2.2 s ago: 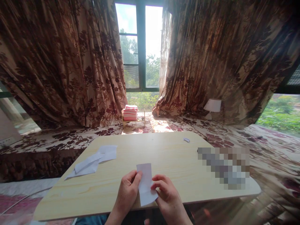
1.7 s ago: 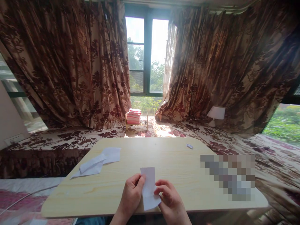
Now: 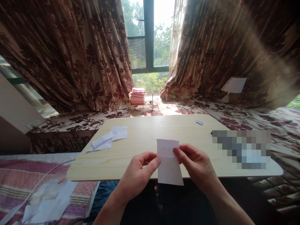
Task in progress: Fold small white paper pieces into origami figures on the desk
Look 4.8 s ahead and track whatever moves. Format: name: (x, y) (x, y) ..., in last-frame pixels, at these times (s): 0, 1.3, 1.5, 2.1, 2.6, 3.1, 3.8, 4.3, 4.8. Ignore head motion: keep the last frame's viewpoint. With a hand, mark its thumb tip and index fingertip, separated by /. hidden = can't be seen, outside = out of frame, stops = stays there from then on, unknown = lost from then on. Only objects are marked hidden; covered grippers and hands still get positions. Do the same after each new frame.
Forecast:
small white paper piece: (169, 162) (165, 170) (165, 168) (164, 176) (166, 175) (172, 174) (172, 163) (172, 159) (171, 159)
left hand: (162, 159)/(167, 158) (165, 164)/(168, 169) (165, 163)/(170, 167) (161, 163)/(168, 168) (165, 161)/(171, 163) (166, 157)/(175, 163) (167, 150)/(173, 157) (169, 152)/(175, 156) (168, 152)/(174, 153)
right hand: (173, 149)/(172, 154) (165, 149)/(164, 153) (166, 153)/(162, 152) (169, 158)/(166, 164) (171, 157)/(166, 161) (174, 154)/(168, 160) (174, 148)/(175, 151) (171, 146)/(174, 152) (171, 148)/(173, 152)

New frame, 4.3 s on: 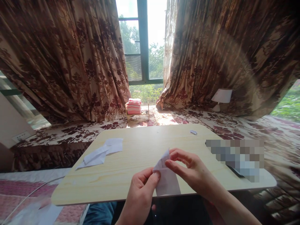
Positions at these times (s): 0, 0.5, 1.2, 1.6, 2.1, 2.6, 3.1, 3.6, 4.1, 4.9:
left hand: (163, 169)/(169, 172) (161, 169)/(168, 168) (162, 170)/(169, 169) (159, 166)/(167, 169) (158, 165)/(166, 168) (157, 166)/(164, 170) (163, 170)/(166, 168) (164, 172)/(166, 167) (161, 169)/(165, 169) (161, 171)/(166, 176)
right hand: (165, 162)/(168, 167) (164, 164)/(167, 168) (166, 162)/(171, 170) (166, 164)/(171, 170) (166, 167)/(172, 173) (165, 162)/(167, 169) (165, 160)/(168, 167) (165, 160)/(167, 167) (164, 161)/(165, 166) (155, 168)/(158, 170)

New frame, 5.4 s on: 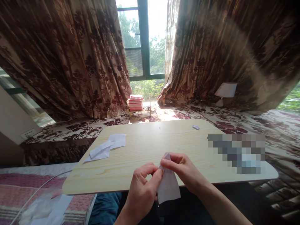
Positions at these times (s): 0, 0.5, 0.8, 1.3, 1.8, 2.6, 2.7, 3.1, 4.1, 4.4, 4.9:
small white paper piece: (167, 180) (164, 184) (164, 178) (166, 178) (167, 170) (158, 172) (162, 172) (166, 167) (160, 174) (165, 177) (166, 174)
left hand: (164, 167)/(164, 183) (157, 172)/(157, 189) (159, 168)/(157, 183) (162, 162)/(162, 177) (161, 159)/(163, 170) (155, 164)/(156, 175) (158, 163)/(160, 173) (148, 157)/(151, 167) (156, 165)/(157, 175) (161, 166)/(160, 177) (161, 165)/(161, 176)
right hand: (159, 161)/(164, 171) (176, 151)/(173, 161) (162, 161)/(165, 170) (165, 156)/(169, 167) (166, 152)/(167, 162) (178, 146)/(176, 150) (170, 155)/(167, 166) (167, 157)/(168, 166) (175, 147)/(173, 153) (163, 156)/(165, 166) (166, 156)/(167, 165)

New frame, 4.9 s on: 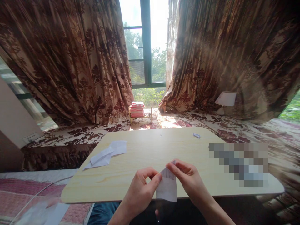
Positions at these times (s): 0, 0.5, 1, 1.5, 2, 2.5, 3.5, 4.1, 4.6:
small white paper piece: (167, 184) (162, 185) (158, 177) (158, 177) (158, 177) (158, 177) (162, 176) (157, 172) (161, 174)
left hand: (162, 174)/(162, 186) (159, 173)/(158, 182) (154, 168)/(153, 178) (154, 168)/(152, 179) (153, 168)/(152, 179) (153, 169)/(152, 179) (157, 167)/(157, 177) (148, 166)/(150, 179) (153, 167)/(156, 176)
right hand: (167, 165)/(169, 174) (167, 161)/(167, 166) (168, 163)/(168, 169) (167, 164)/(168, 169) (168, 164)/(167, 170) (167, 164)/(168, 169) (158, 158)/(158, 165) (176, 171)/(172, 158) (171, 183)/(160, 178)

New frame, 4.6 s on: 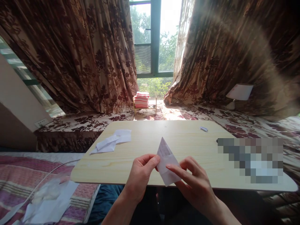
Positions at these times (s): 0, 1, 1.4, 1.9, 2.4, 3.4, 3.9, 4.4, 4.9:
small white paper piece: (167, 163) (166, 156) (165, 154) (164, 154) (166, 156) (167, 159) (165, 160) (170, 161) (170, 161)
left hand: (159, 156)/(161, 165) (161, 157)/(164, 162) (162, 158)/(166, 163) (166, 162)/(165, 177) (168, 165)/(167, 180) (173, 169)/(175, 181) (169, 169)/(172, 182) (173, 173)/(175, 185) (173, 171)/(175, 186)
right hand: (177, 172)/(166, 167) (174, 168)/(170, 172) (172, 163)/(171, 166) (174, 159)/(172, 160) (174, 160)/(173, 162) (174, 161)/(175, 164) (182, 156)/(177, 154) (173, 170)/(169, 175) (174, 168)/(174, 180)

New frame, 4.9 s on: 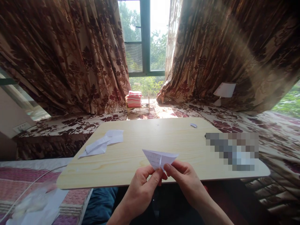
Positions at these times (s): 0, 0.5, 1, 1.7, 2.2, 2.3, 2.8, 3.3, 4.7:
small white paper piece: (160, 159) (160, 161) (160, 167) (159, 166) (157, 173) (162, 180) (167, 171) (168, 184) (162, 172)
left hand: (163, 169)/(165, 183) (161, 169)/(164, 177) (159, 165)/(162, 165) (167, 175)/(170, 171) (162, 181)/(163, 192) (166, 190)/(168, 199) (158, 171)/(158, 187) (159, 179)/(153, 195) (160, 170)/(159, 186)
right hand: (164, 165)/(164, 177) (163, 167)/(159, 173) (165, 165)/(164, 173) (165, 164)/(165, 173) (190, 147)/(190, 153) (193, 142)/(191, 145) (166, 165)/(168, 173) (160, 170)/(162, 178) (162, 169)/(156, 168)

